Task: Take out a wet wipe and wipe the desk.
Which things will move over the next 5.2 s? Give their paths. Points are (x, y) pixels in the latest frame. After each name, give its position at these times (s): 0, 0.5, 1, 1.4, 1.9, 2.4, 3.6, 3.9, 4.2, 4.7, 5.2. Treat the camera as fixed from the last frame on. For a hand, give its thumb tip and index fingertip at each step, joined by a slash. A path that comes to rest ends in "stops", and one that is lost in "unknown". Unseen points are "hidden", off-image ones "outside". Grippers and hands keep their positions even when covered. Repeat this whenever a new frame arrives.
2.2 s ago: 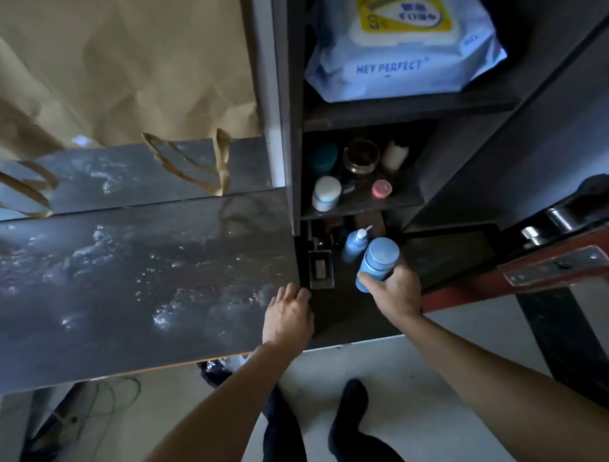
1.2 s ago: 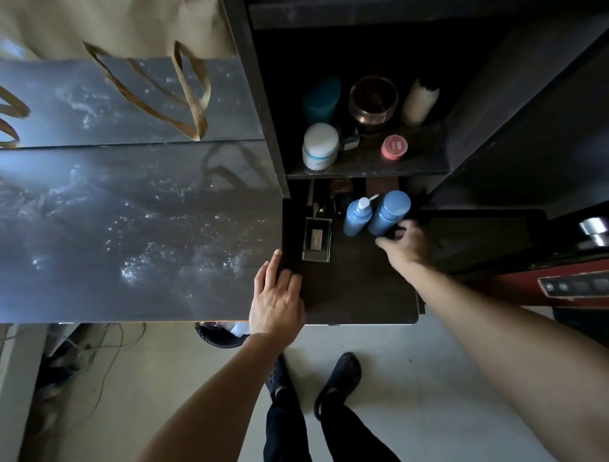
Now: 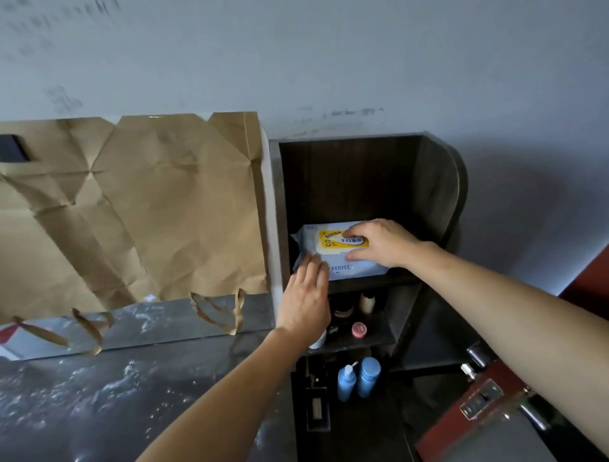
white wet wipe: hidden hidden hidden (347, 237) (344, 228) (397, 209) (398, 259) (348, 291) (175, 436) outside outside
left hand: (319, 299)/(321, 273) (318, 310)/(321, 273) (319, 298)/(322, 270) (324, 277)/(322, 250) (325, 279)/(324, 252) (332, 271)/(330, 245) (326, 284)/(327, 256) (283, 353)/(285, 345) outside/(141, 454) outside outside
right hand: (345, 257)/(344, 232) (347, 200)/(367, 209) (348, 229)/(353, 231) (339, 232)/(333, 232) (347, 211)/(350, 219) (392, 169)/(390, 170) (355, 231)/(373, 224) (336, 242)/(330, 260) (194, 393)/(181, 396) outside outside

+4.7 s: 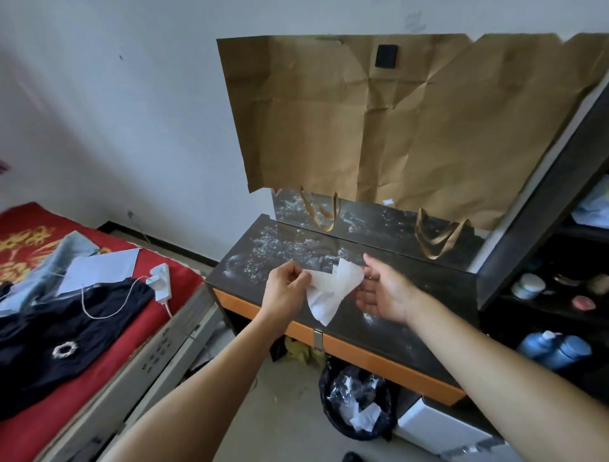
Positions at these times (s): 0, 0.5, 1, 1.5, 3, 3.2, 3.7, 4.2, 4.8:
white wet wipe: (330, 289) (277, 260) (249, 251) (235, 242) (264, 246) (263, 231) (257, 258) (246, 239) (241, 245)
left hand: (305, 276)/(306, 284) (246, 243)/(252, 245) (232, 242)/(230, 238) (225, 233)/(228, 235) (211, 265)/(216, 276) (210, 265)/(216, 275) (211, 265)/(216, 275) (210, 266)/(215, 276) (213, 272)/(213, 282)
right hand: (358, 258)/(349, 275) (301, 260)/(295, 255) (260, 245)/(261, 236) (238, 246)/(240, 244) (267, 241)/(265, 242) (270, 224)/(266, 225) (263, 252)/(257, 255) (251, 234)/(248, 235) (245, 239)/(242, 240)

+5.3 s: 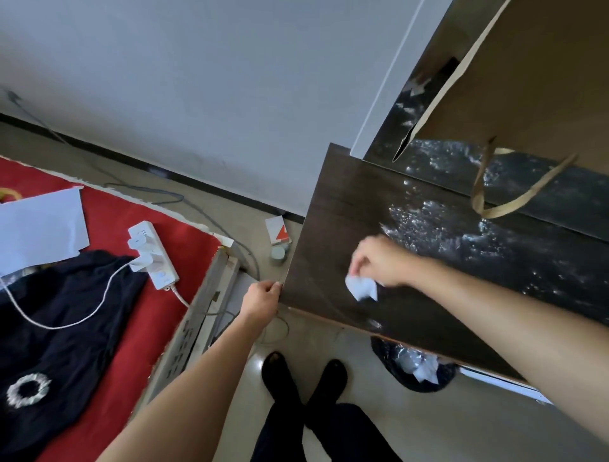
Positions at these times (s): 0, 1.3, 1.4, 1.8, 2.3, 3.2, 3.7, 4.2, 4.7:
white wet wipe: (362, 286) (395, 326) (364, 267) (347, 352) (311, 344) (333, 158) (331, 148) (374, 174) (413, 264)
left hand: (277, 282)/(286, 293) (279, 270)/(284, 282) (279, 271)/(286, 284) (274, 295)/(282, 297) (236, 334)/(244, 323) (297, 241)/(294, 260) (297, 241)/(297, 261) (291, 244)/(293, 258) (302, 247)/(294, 252)
right hand: (365, 268)/(351, 275) (396, 311)/(387, 316) (371, 254)/(359, 255) (355, 329)/(341, 336) (316, 331)/(304, 333) (348, 157)/(340, 149) (342, 165)/(334, 154) (388, 174)/(378, 169) (422, 264)/(416, 266)

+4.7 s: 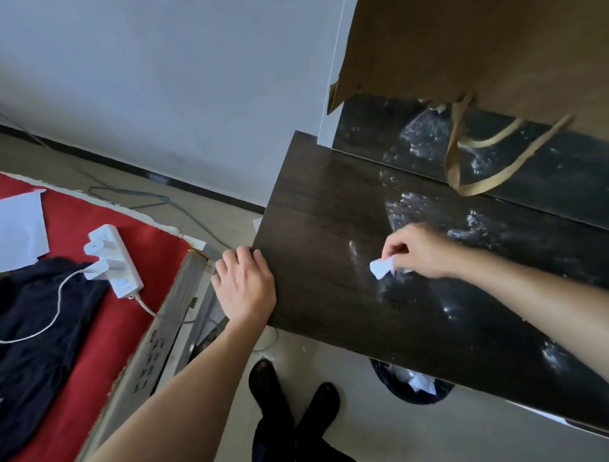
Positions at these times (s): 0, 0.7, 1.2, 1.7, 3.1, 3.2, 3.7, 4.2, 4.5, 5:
white wet wipe: (383, 267) (446, 194) (401, 180) (408, 187) (383, 347) (399, 354) (422, 374) (411, 388) (483, 359) (483, 189)
left hand: (255, 250)/(250, 256) (270, 251)/(254, 242) (269, 251)/(254, 243) (269, 251)/(255, 244) (269, 251)/(255, 243) (269, 250)/(254, 244) (278, 262)/(265, 241) (309, 282)/(308, 262) (333, 288)/(331, 270) (371, 288)/(361, 270)
right hand: (395, 267)/(387, 269) (454, 188)/(460, 187) (415, 184)/(403, 173) (422, 182)/(414, 185) (393, 335)/(383, 342) (408, 332)/(398, 341) (440, 363)/(430, 369) (428, 380)/(421, 390) (490, 357)/(486, 355) (500, 193)/(488, 187)

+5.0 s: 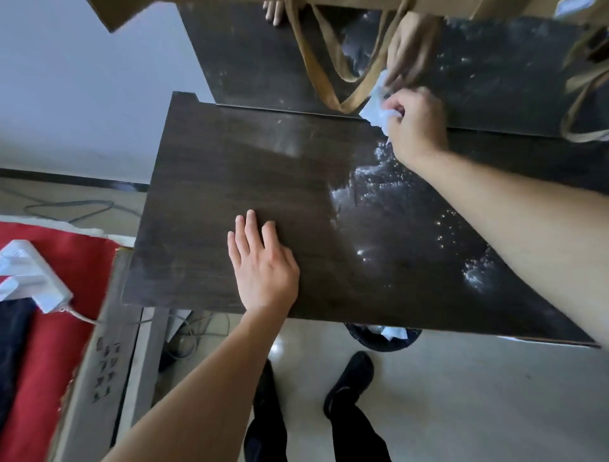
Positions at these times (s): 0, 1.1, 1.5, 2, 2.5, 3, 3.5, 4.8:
white wet wipe: (380, 114) (364, 233) (325, 216) (345, 162) (324, 173) (310, 139) (305, 145) (395, 231)
right hand: (396, 115)/(385, 111) (386, 219)/(364, 224) (348, 204)/(329, 209) (362, 148)/(356, 144) (339, 162)/(329, 165) (319, 132)/(316, 135) (319, 134)/(309, 133) (411, 229)/(401, 228)

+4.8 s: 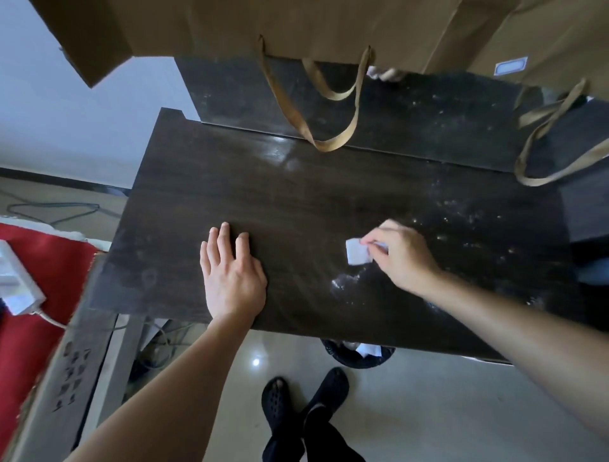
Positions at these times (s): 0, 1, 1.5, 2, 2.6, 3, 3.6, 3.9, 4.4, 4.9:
white wet wipe: (360, 251) (347, 325) (322, 268) (334, 315) (412, 171) (460, 184) (441, 213) (413, 193) (404, 181) (448, 224)
left hand: (246, 260)/(241, 240) (246, 259)/(240, 242) (245, 258)/(240, 242) (246, 258)/(241, 240) (326, 269)/(309, 251) stops
right hand: (374, 249)/(365, 248) (364, 320)/(355, 316) (342, 265)/(328, 258) (352, 305)/(334, 303) (431, 161)/(419, 160) (479, 183)/(462, 179) (458, 213)/(446, 209) (433, 192)/(420, 188) (419, 181)/(407, 174) (464, 226)/(450, 218)

